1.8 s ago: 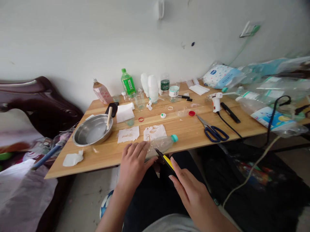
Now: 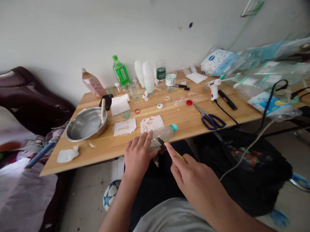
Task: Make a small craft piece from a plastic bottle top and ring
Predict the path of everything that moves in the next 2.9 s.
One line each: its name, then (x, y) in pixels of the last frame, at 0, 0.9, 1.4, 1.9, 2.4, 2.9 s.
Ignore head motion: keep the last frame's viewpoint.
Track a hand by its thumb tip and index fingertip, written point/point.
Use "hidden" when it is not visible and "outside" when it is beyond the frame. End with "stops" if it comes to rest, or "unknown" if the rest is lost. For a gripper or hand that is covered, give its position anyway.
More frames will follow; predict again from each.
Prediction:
right hand: (177, 162)/(167, 146) (173, 166)/(164, 148) (173, 164)/(163, 147) (171, 165)/(160, 147) (172, 163)/(162, 145) (174, 161)/(164, 143)

